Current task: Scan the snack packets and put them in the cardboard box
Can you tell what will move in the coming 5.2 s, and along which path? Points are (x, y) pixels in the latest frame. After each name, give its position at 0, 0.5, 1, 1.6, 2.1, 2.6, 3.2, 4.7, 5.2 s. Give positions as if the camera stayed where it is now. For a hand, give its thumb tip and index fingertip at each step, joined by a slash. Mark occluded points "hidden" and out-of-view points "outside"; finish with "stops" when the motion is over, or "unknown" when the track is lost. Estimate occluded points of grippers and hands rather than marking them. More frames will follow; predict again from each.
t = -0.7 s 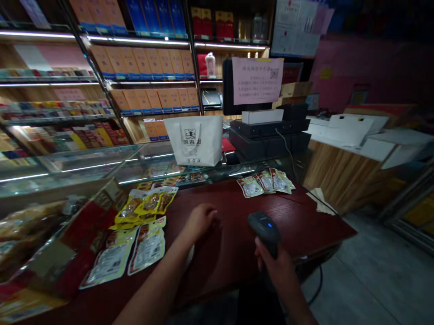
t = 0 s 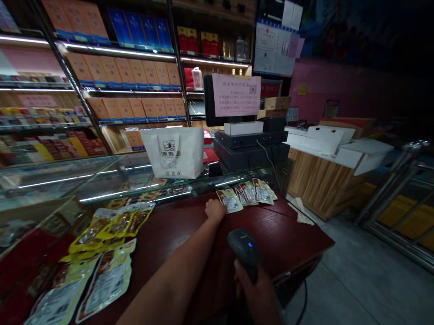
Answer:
black handheld barcode scanner: (244, 249) (254, 256) (242, 272) (244, 284) (227, 296) (224, 295) (235, 286) hidden hidden
pale green snack packet: (230, 200) (203, 223) (181, 277) (181, 291) (169, 247) (167, 245) (72, 299) hidden hidden
left hand: (225, 206)/(221, 206) (200, 232)/(193, 239) (176, 294)/(168, 303) (175, 278)/(174, 279) (160, 252)/(164, 249) (159, 251)/(161, 248) (73, 287)/(66, 292) (254, 193)/(250, 191) (255, 194)/(252, 195)
right hand: (238, 259)/(238, 273) (243, 269)/(244, 285) (218, 291)/(227, 284) (220, 305)/(228, 294) outside (210, 324)/outside (223, 312)/(233, 324) unknown

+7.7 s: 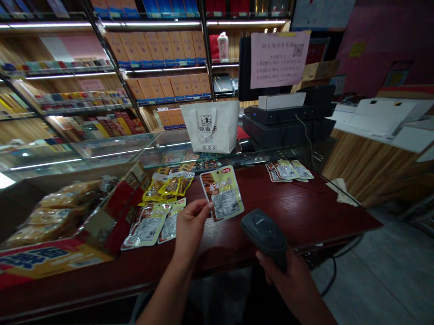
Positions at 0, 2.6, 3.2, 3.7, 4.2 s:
black handheld barcode scanner: (265, 236) (294, 208) (290, 216) (263, 228) (262, 230)
pale green snack packet: (222, 193) (169, 218) stops
pale green snack packet: (279, 171) (276, 167) (243, 182) (221, 191) (219, 194)
left hand: (214, 204)/(213, 204) (276, 163)/(273, 166) (238, 191)/(233, 189) (213, 202)/(210, 201) (210, 205)/(207, 205)
right hand: (258, 249)/(261, 257) (289, 211)/(286, 222) (283, 224)/(281, 235) (254, 243)/(255, 245) (253, 243)/(258, 254)

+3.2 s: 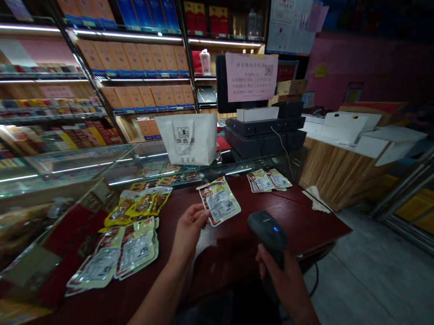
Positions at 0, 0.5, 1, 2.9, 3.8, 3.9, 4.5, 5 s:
black handheld barcode scanner: (268, 234) (238, 253) (237, 255) (275, 221) (258, 217) (250, 214) (207, 200) (209, 201)
pale green snack packet: (219, 200) (188, 216) (188, 218) (104, 255) stops
pale green snack packet: (258, 181) (258, 181) (258, 181) (261, 176) (218, 188) (209, 188) (167, 188) (169, 187)
left hand: (213, 211)/(209, 209) (184, 227)/(181, 226) (180, 231)/(178, 230) (256, 182)/(253, 182) (208, 201)/(207, 205) (200, 201)/(200, 205) (169, 199)/(171, 204) (169, 200)/(172, 204)
right hand: (259, 245)/(260, 257) (227, 275)/(231, 274) (225, 275)/(234, 285) (269, 227)/(268, 237) (251, 227)/(251, 239) (242, 223)/(243, 234) (201, 203)/(207, 209) (203, 209)/(207, 211)

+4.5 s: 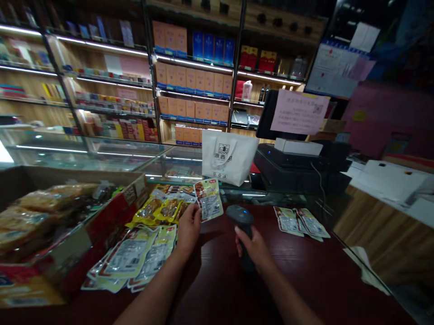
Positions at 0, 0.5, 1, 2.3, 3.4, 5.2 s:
black handheld barcode scanner: (241, 223) (240, 224) (239, 224) (245, 222) (312, 224) (247, 228)
pale green snack packet: (209, 200) (210, 198) (209, 200) (144, 243) (139, 240) (139, 240)
pale green snack packet: (288, 220) (288, 220) (288, 220) (288, 220) (281, 215) (220, 199)
left hand: (201, 210)/(202, 215) (201, 211)/(202, 215) (201, 211)/(202, 216) (156, 222)/(154, 224) (270, 216)/(268, 217) (210, 208)/(208, 209)
right hand: (236, 225)/(237, 232) (234, 232)/(235, 234) (233, 235)/(235, 235) (240, 229)/(241, 231) (305, 224)/(302, 227) (243, 236)/(244, 238)

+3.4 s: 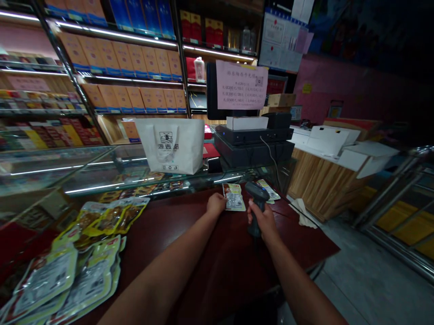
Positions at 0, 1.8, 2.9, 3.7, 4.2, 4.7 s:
black handheld barcode scanner: (257, 198) (196, 220) (198, 220) (246, 200) (277, 201) (274, 202)
pale green snack packet: (234, 197) (158, 199) (101, 271) (97, 266) stops
left hand: (228, 199)/(226, 201) (153, 212)/(153, 213) (74, 280)/(80, 269) (231, 213)/(236, 213) (259, 190)/(256, 190) unknown
right hand: (249, 200)/(251, 202) (191, 230)/(195, 230) (191, 228)/(197, 235) (239, 204)/(238, 213) (269, 204)/(265, 206) (266, 204)/(263, 205)

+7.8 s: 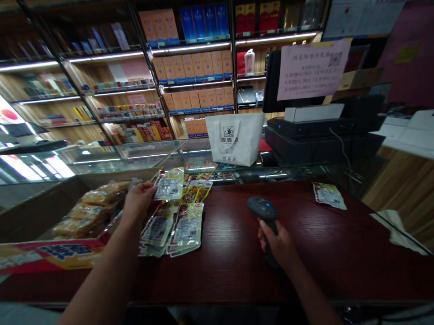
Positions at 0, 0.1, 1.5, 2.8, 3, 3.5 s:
black handheld barcode scanner: (264, 214) (265, 215) (372, 220) (310, 222) (287, 217) (276, 210)
pale green snack packet: hidden (167, 194) (165, 216) stops
pale green snack packet: (329, 195) (329, 195) (337, 186) (253, 201) (245, 199) (244, 201)
right hand: (260, 221)/(258, 223) (260, 221)/(258, 223) (367, 219)/(353, 220) (305, 224)/(298, 226) (278, 218)/(277, 229) (262, 217)/(266, 220)

